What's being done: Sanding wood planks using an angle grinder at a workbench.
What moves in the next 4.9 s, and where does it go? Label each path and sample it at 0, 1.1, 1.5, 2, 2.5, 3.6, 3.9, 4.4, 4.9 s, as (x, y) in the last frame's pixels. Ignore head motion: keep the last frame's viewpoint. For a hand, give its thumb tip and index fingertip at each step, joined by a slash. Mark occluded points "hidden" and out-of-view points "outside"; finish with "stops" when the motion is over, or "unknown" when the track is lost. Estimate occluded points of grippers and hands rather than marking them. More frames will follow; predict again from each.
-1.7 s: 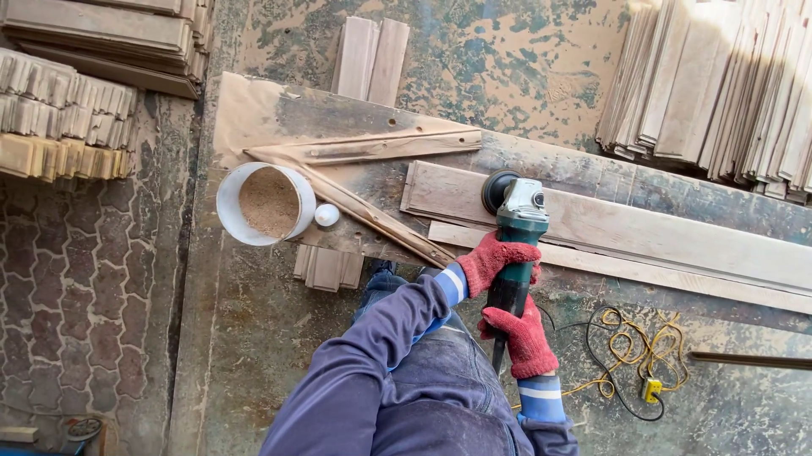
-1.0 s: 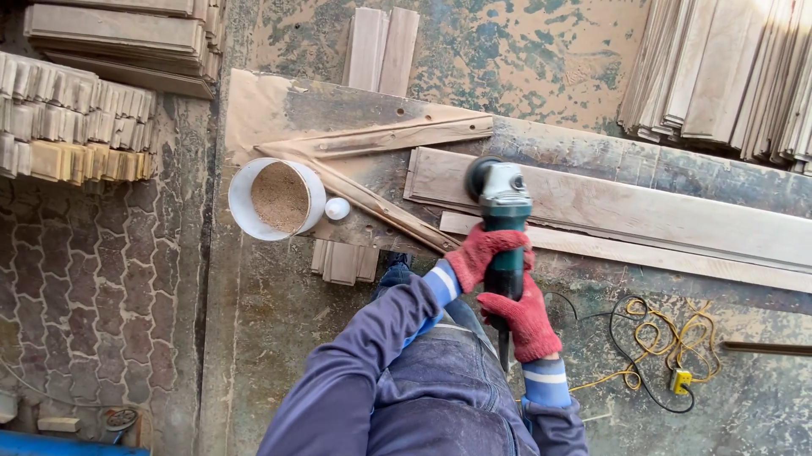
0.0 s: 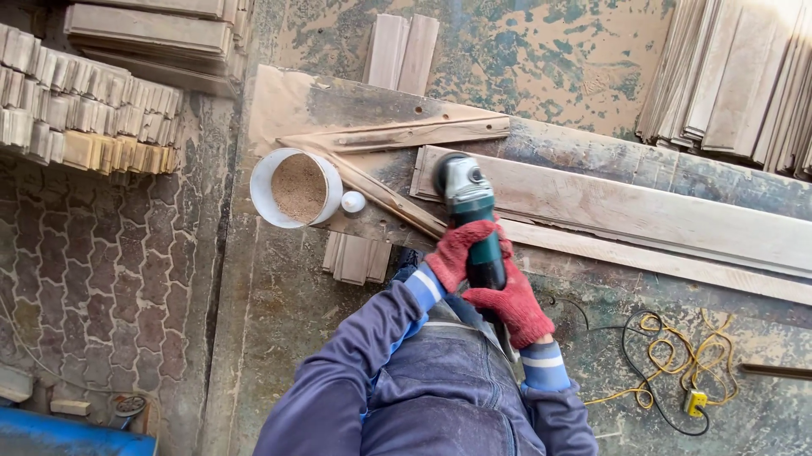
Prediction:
teal angle grinder: (476, 225) (514, 219) (488, 231) (498, 230) (505, 229) (496, 230) (580, 246) (612, 254) (607, 240)
left hand: (496, 224)/(499, 215) (538, 219)/(533, 215) (524, 228)/(514, 220) (531, 234)/(524, 224) (536, 234)/(526, 228) (540, 234)/(520, 224) (609, 254)/(596, 242) (640, 258)/(624, 249) (635, 244)/(618, 234)
right hand: (459, 289)/(482, 273) (484, 283)/(504, 275) (476, 293)/(497, 280) (479, 291)/(498, 280) (480, 292)/(500, 282) (473, 297)/(494, 280) (542, 304)/(559, 296) (579, 314)/(593, 303) (585, 309)/(600, 294)

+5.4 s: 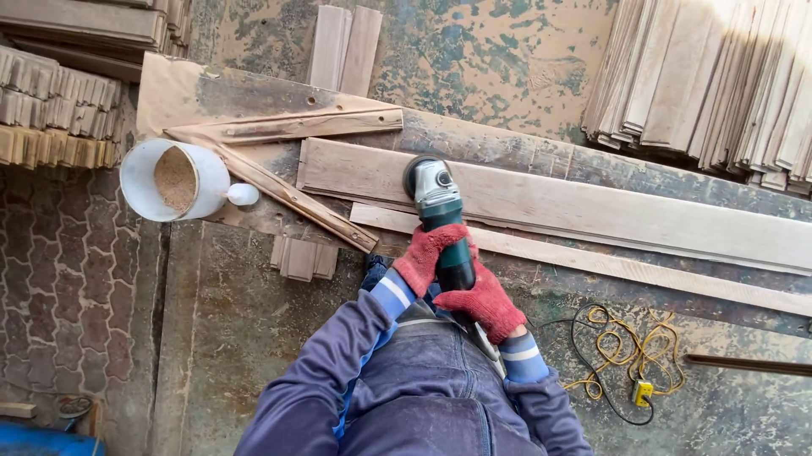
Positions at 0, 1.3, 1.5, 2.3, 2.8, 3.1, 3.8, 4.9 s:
teal angle grinder: (445, 231) (491, 239) (465, 234) (490, 233) (510, 226) (469, 226) (505, 233) (518, 232)
left hand: (479, 230)/(467, 224) (518, 245)/(507, 237) (499, 234)/(481, 227) (518, 238)/(504, 227) (533, 228)/(519, 219) (506, 226)/(485, 222) (535, 241)/(520, 231) (539, 239)/(527, 229)
right hand: (433, 299)/(454, 275) (466, 307)/(487, 294) (452, 303)/(473, 286) (472, 306)/(490, 287) (485, 296)/(502, 285) (463, 301)/(481, 280) (483, 303)/(500, 289) (481, 284)/(494, 277)

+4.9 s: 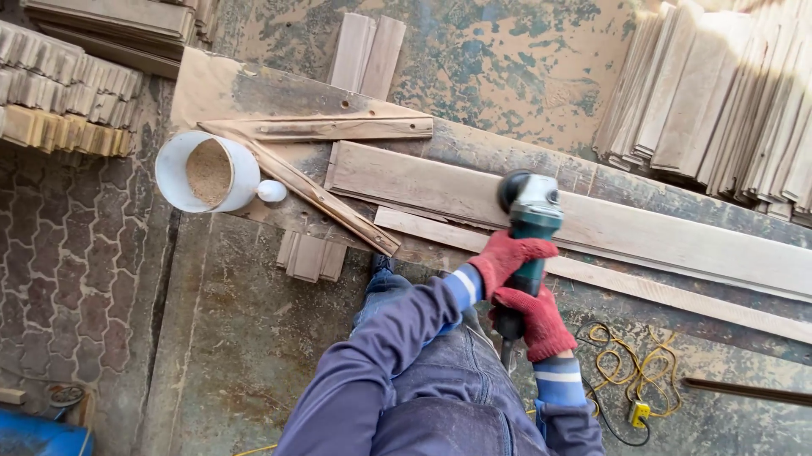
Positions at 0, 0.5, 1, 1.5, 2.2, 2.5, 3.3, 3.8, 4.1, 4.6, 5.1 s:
teal angle grinder: (529, 243) (467, 239) (515, 259) (509, 255) (518, 256) (455, 249) (490, 231) (516, 232) (466, 221) (496, 230) (520, 233)
left hand: (549, 251)/(537, 242) (500, 242)/(486, 235) (539, 267)/(522, 259) (519, 258)/(516, 253) (543, 270)/(526, 254) (493, 254)/(474, 244) (522, 237)/(503, 228) (541, 236)/(523, 228) (493, 225)/(477, 218) (526, 239)/(508, 228) (546, 242)/(528, 228)
right hand: (489, 291)/(503, 286) (457, 297)/(472, 278) (483, 318)/(496, 304) (478, 316)/(492, 303) (486, 313)/(500, 298) (452, 307)/(466, 285) (476, 286)/(489, 273) (488, 288)/(501, 280) (456, 276)/(471, 262) (476, 286)/(490, 273) (490, 287)/(504, 279)

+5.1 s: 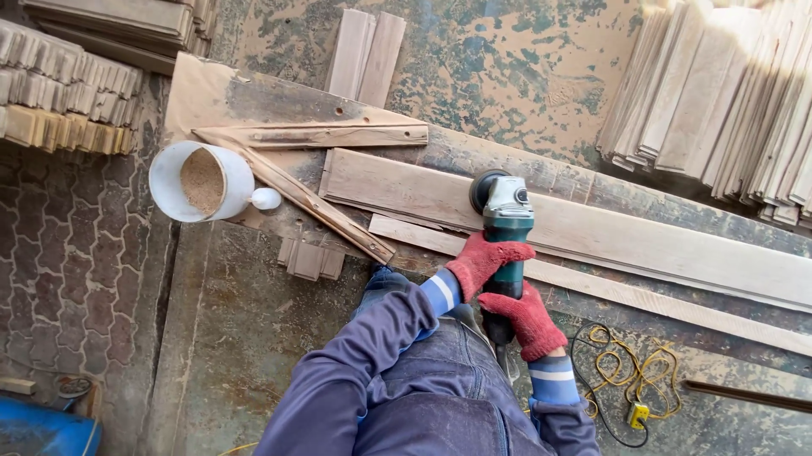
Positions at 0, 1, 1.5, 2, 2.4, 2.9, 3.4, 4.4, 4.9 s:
teal angle grinder: (505, 243) (506, 239) (427, 270) (299, 413) outside outside (381, 428) (435, 275) (465, 250)
long wide wooden plank: (571, 229) (571, 229) (560, 143) (543, 158) (541, 179) (538, 197) (544, 254) (539, 236) (539, 236)
left hand: (532, 253)/(514, 237) (534, 256)/(519, 237) (451, 281)/(449, 267) (319, 409)/(333, 386) outside outside (338, 422)/(353, 375) (466, 293)/(463, 282) (481, 262)/(483, 251)
right hand: (475, 301)/(490, 290) (469, 302)/(484, 290) (470, 170)/(494, 131) (470, 149)/(512, 127) (479, 151)/(514, 138) (549, 196)/(581, 179) (558, 288)/(595, 232) (464, 358)/(469, 292) (446, 310)/(465, 290)

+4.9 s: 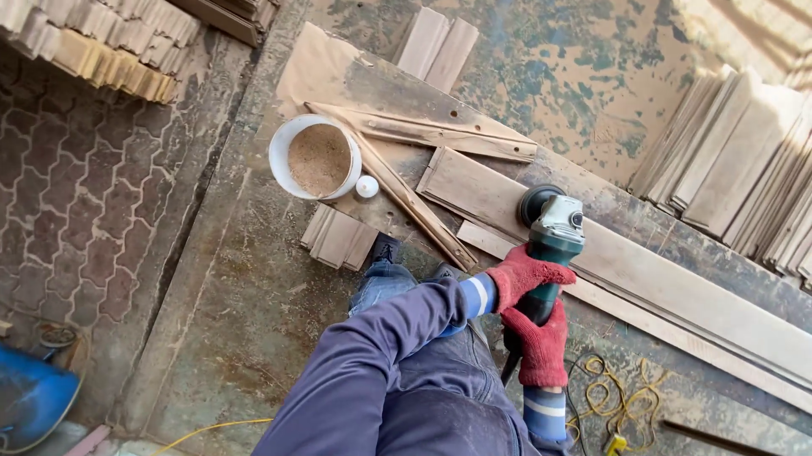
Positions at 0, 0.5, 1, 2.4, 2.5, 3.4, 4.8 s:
teal angle grinder: (546, 261) (530, 248) (499, 231) (494, 225) (493, 227) (484, 221) (502, 242)
left hand: (567, 276)/(563, 267) (550, 264)/(543, 251) (524, 244)/(508, 231) (514, 234)/(499, 222) (513, 234)/(500, 225) (506, 229)/(489, 220) (523, 255)/(508, 240)
right hand: (512, 313)/(531, 299) (499, 299)/(510, 285) (460, 286)/(489, 274) (453, 273)/(481, 265) (455, 274)/(483, 267) (449, 280)/(480, 270) (460, 290)/(486, 280)

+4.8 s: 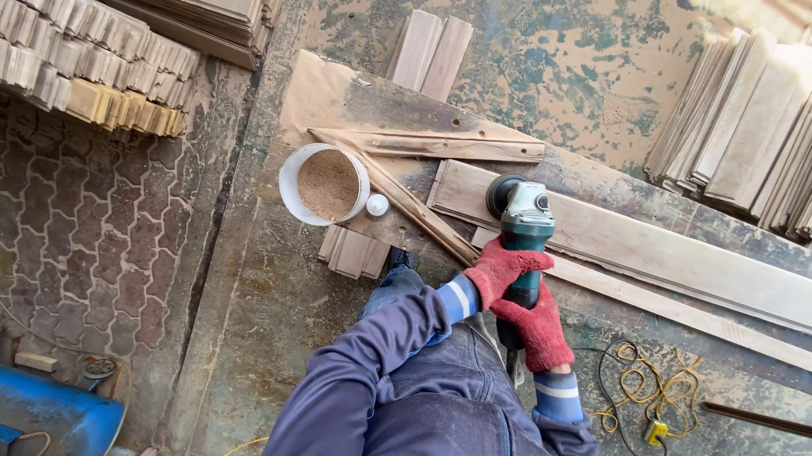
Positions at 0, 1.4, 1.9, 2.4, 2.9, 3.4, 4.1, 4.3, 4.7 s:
teal angle grinder: (521, 250) (560, 273) (612, 303) (623, 303) (620, 295) (563, 273) (582, 271) (548, 266) (627, 290)
left hand: (545, 261)/(527, 245) (598, 295)/(573, 277) (648, 330)/(626, 307) (658, 331)/(637, 306) (651, 321)/(629, 296) (599, 289)/(571, 271) (612, 292)/(588, 273) (584, 282)/(549, 266) (662, 316)/(638, 292)
right hand: (482, 303)/(508, 290) (525, 325)/(546, 306) (564, 342)/(586, 332) (569, 338)/(590, 331) (566, 333)/(586, 327) (532, 324)/(551, 309) (543, 321)/(564, 303) (529, 323)/(546, 300) (573, 330)/(592, 322)

